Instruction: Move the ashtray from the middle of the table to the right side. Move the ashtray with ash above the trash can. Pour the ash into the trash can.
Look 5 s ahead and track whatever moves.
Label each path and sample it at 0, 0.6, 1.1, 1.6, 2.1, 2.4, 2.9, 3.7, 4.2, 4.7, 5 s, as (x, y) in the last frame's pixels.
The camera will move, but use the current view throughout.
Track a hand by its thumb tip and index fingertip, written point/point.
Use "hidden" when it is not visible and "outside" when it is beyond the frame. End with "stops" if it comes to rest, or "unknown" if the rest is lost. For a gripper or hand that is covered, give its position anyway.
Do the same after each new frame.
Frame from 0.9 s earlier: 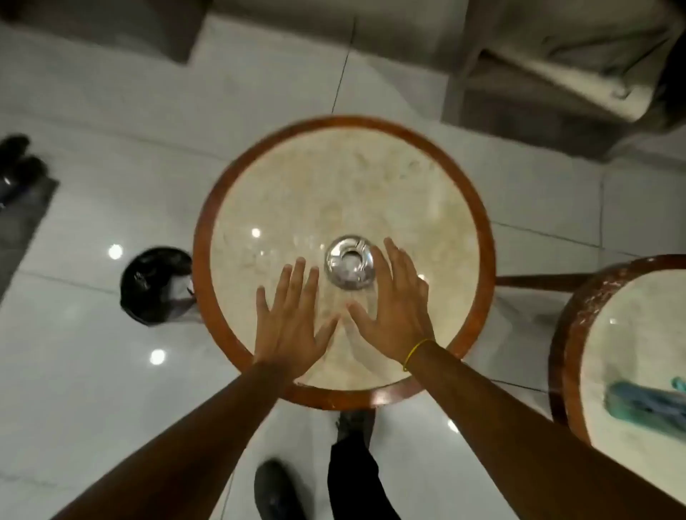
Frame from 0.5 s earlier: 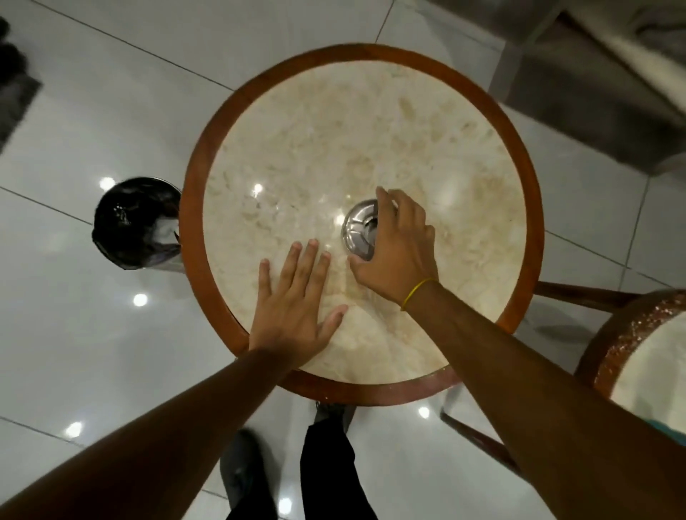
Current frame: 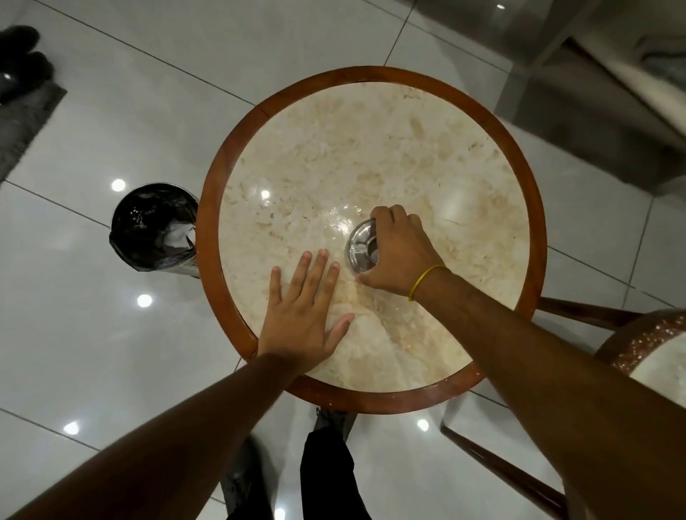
metal ashtray lid with center hole: (374, 246) (430, 232) (451, 260) (455, 268) stops
round metal ashtray bowl: hidden (374, 248) (374, 248) (374, 248) (365, 234) (319, 194) (146, 186) (107, 216) (108, 209) (103, 209) (102, 218)
right hand: (357, 278)/(373, 220) (412, 256)/(432, 213) (433, 285)/(464, 229) (420, 253)/(437, 226) (393, 239)/(392, 225) (342, 202)/(339, 180) (172, 180)/(169, 176) (124, 208)/(118, 197) (130, 204)/(121, 192) (126, 204)/(119, 192) (128, 212)/(119, 201)

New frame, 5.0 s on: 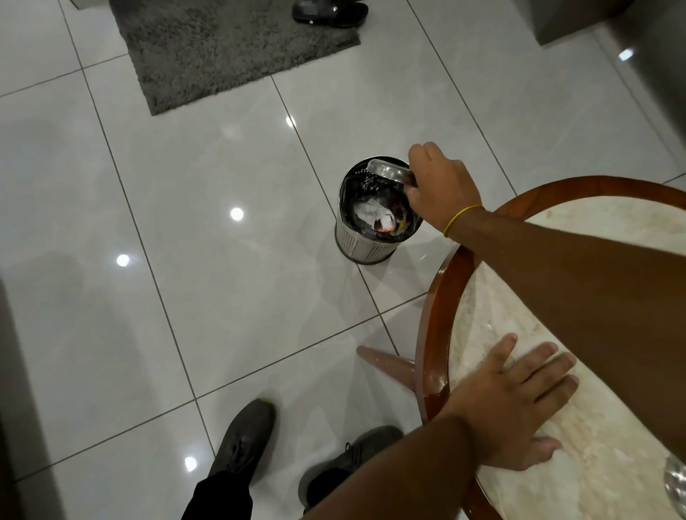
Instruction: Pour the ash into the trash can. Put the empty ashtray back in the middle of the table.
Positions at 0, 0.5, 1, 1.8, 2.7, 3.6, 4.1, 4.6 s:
round metal ashtray bowl: (390, 172) (395, 173) (393, 170) (391, 169) (429, 162) (667, 433) (660, 432) (660, 432)
left hand: (547, 433)/(557, 372) (548, 433)/(559, 371) (544, 432)/(551, 371) (547, 431)/(555, 370) (550, 432)/(566, 370) (555, 436)/(572, 371) (556, 437)/(573, 371) (581, 454)/(590, 378)
right hand: (415, 182)/(417, 169) (418, 181)/(420, 168) (416, 181)/(420, 169) (413, 182)/(416, 170) (446, 179)/(455, 167) (674, 466)/(666, 457) (682, 485)/(680, 474) (637, 499)/outside

